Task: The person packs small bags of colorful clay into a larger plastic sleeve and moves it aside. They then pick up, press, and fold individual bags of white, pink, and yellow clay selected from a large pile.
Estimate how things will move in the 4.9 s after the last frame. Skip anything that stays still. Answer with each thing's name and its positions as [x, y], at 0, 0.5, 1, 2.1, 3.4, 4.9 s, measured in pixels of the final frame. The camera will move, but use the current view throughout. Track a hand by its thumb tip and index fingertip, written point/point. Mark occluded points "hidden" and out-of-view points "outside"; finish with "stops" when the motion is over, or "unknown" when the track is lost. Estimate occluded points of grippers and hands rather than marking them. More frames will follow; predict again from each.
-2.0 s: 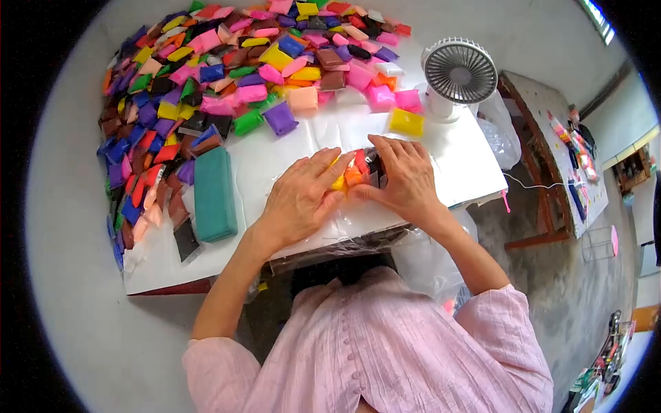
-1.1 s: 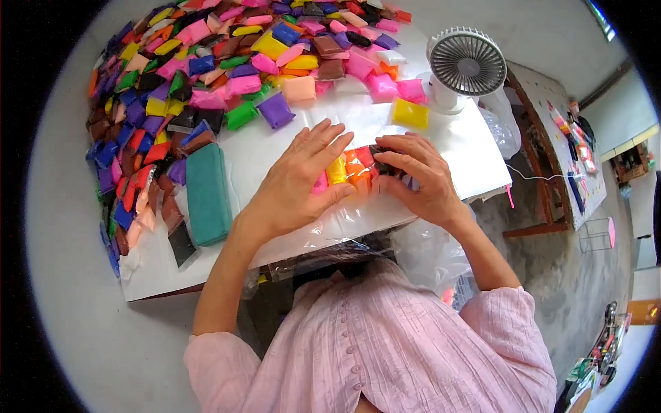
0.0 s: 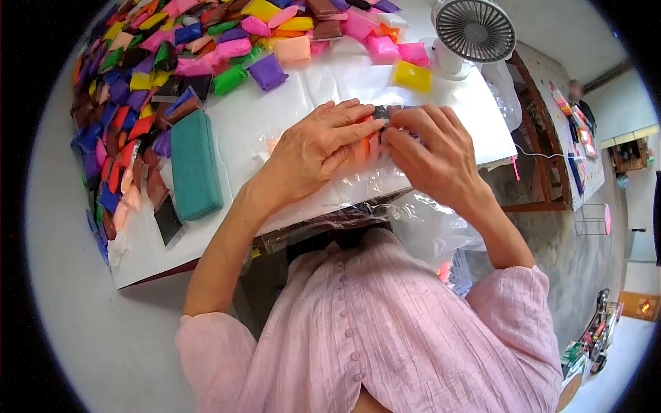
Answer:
left hand: [349, 146]/[381, 119] [348, 147]/[377, 123] [354, 145]/[370, 132] [338, 157]/[333, 141] [319, 137]/[285, 132] [318, 141]/[289, 138]
right hand: [388, 148]/[393, 135] [379, 196]/[373, 181] [376, 140]/[373, 129] [370, 125]/[375, 122] [339, 130]/[380, 116] [404, 119]/[422, 119]

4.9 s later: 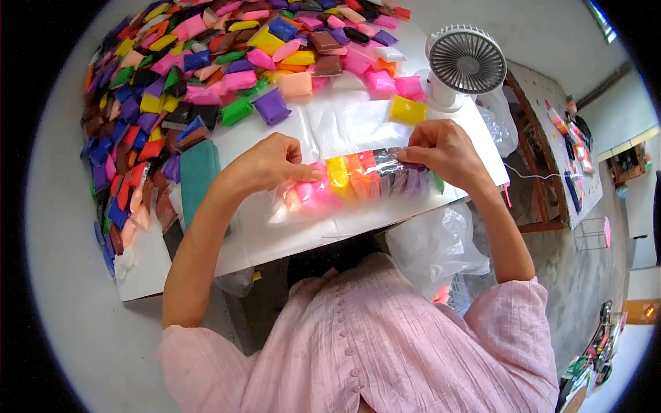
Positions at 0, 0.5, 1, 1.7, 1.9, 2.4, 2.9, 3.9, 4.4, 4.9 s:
clear plastic sleeve of colorful clay bags: [359, 178] [361, 176] [362, 174] [362, 174] [361, 173] [360, 176] [338, 184] [331, 187] [332, 184] [334, 180]
left hand: [318, 178]/[292, 174] [318, 177]/[293, 174] [317, 177]/[291, 177] [317, 177]/[290, 177] [316, 177]/[292, 176] [319, 176]/[295, 176] [230, 188]/[237, 192] [275, 240]/[266, 225] [295, 219]/[266, 212] [295, 200]/[268, 190]
right hand: [397, 157]/[414, 155] [406, 153]/[424, 144] [442, 151]/[441, 145] [399, 166]/[401, 160] [444, 148]/[445, 147] [408, 163]/[409, 162] [300, 177]/[278, 171] [308, 189]/[297, 187] [304, 183]/[291, 177] [304, 176]/[284, 168]

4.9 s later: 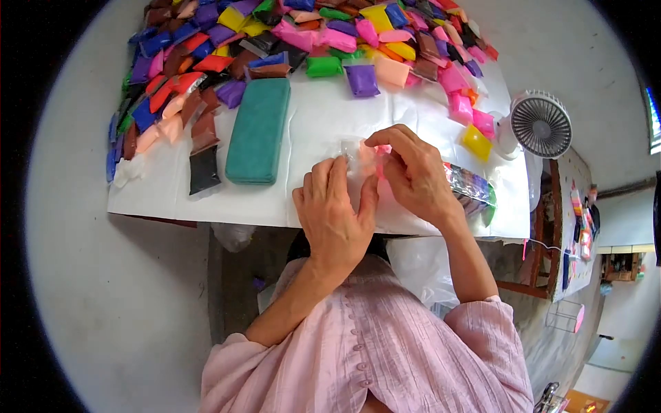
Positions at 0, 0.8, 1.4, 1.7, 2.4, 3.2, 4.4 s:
clear plastic sleeve of colorful clay bags: [417, 178] [421, 178] [425, 175] [424, 175] [429, 179] [434, 179] [436, 179]
left hand: [370, 179]/[345, 157] [376, 182]/[348, 153] [382, 174]/[364, 148] [383, 171]/[364, 146] [376, 161]/[366, 162] [355, 142]/[357, 157] [380, 178]/[384, 149]
right hand: [388, 161]/[375, 144] [398, 150]/[389, 131] [399, 150]/[384, 132] [397, 153]/[378, 139] [386, 144]/[387, 140] [383, 141]/[393, 142] [415, 185]/[421, 165]

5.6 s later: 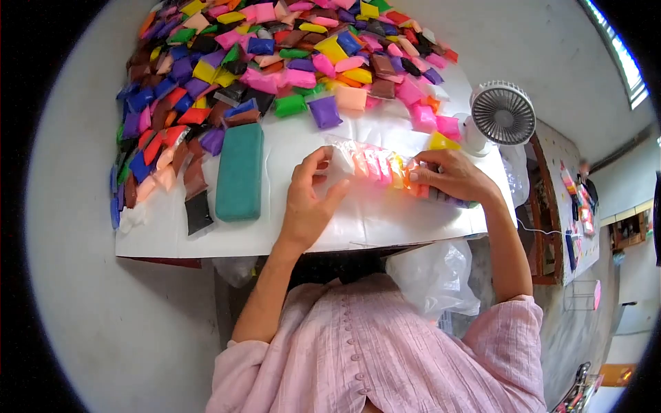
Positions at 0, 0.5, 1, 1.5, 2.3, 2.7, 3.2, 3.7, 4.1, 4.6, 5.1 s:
clear plastic sleeve of colorful clay bags: [401, 171] [392, 180] [397, 179] [393, 183] [403, 188] [408, 174] [421, 175] [418, 180] [412, 203] [430, 211] [428, 218]
left hand: [341, 184]/[329, 149] [306, 196]/[306, 165] [351, 198]/[357, 172] [301, 182]/[302, 156] [325, 180]/[323, 159] [348, 184]/[328, 153] [345, 182]/[334, 160] [330, 185]/[324, 166] [314, 186]/[328, 153] [373, 221]/[392, 193] [362, 217]/[379, 197]
right hand: [409, 178]/[418, 169] [405, 205]/[418, 165] [405, 200]/[413, 180] [443, 213]/[461, 185] [464, 199]/[466, 183] [476, 169]/[467, 182] [465, 207]/[473, 183] [466, 205]/[478, 188] [490, 224]/[486, 206] [407, 222]/[412, 204] [455, 238]/[472, 223]

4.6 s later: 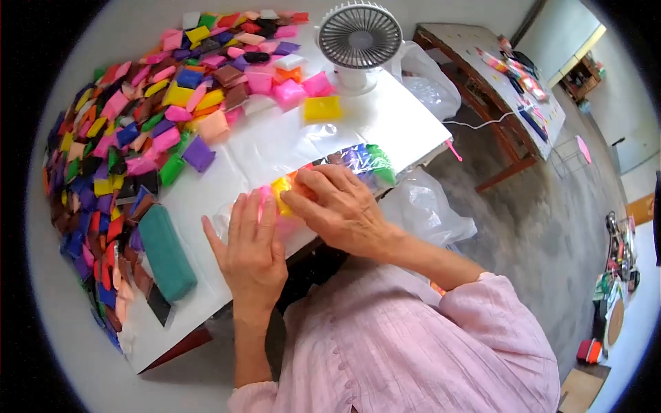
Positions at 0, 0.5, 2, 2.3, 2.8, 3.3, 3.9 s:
clear plastic sleeve of colorful clay bags: [308, 190] [312, 197] [351, 193] [512, 220] [487, 293] stops
left hand: [271, 230]/[271, 194] [261, 233]/[262, 205] [212, 223]/[214, 199] [224, 220]/[229, 201] [232, 209]/[233, 196] [236, 209]/[230, 196] [233, 213]/[230, 202]
right hand: [304, 209]/[290, 193] [371, 192]/[379, 166] [391, 210]/[371, 166] [499, 241]/[499, 221] [460, 301]/[456, 302] [442, 305]/[439, 309] [439, 272]/[436, 275]

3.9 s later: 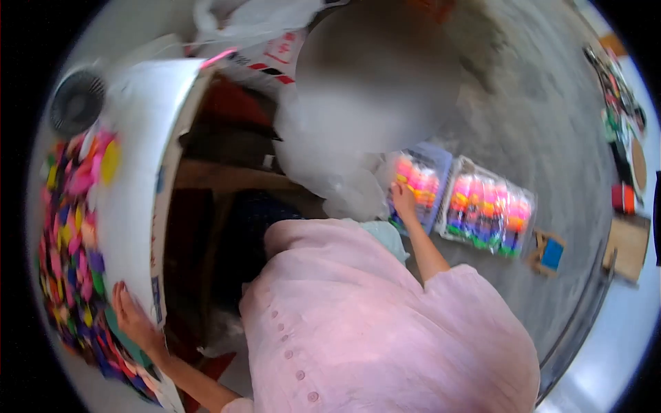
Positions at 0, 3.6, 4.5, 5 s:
small purple clay bag: [96, 262] [96, 262] [96, 262] [92, 297]
left hand: [122, 293]/[121, 283] [129, 299]/[121, 297] stops

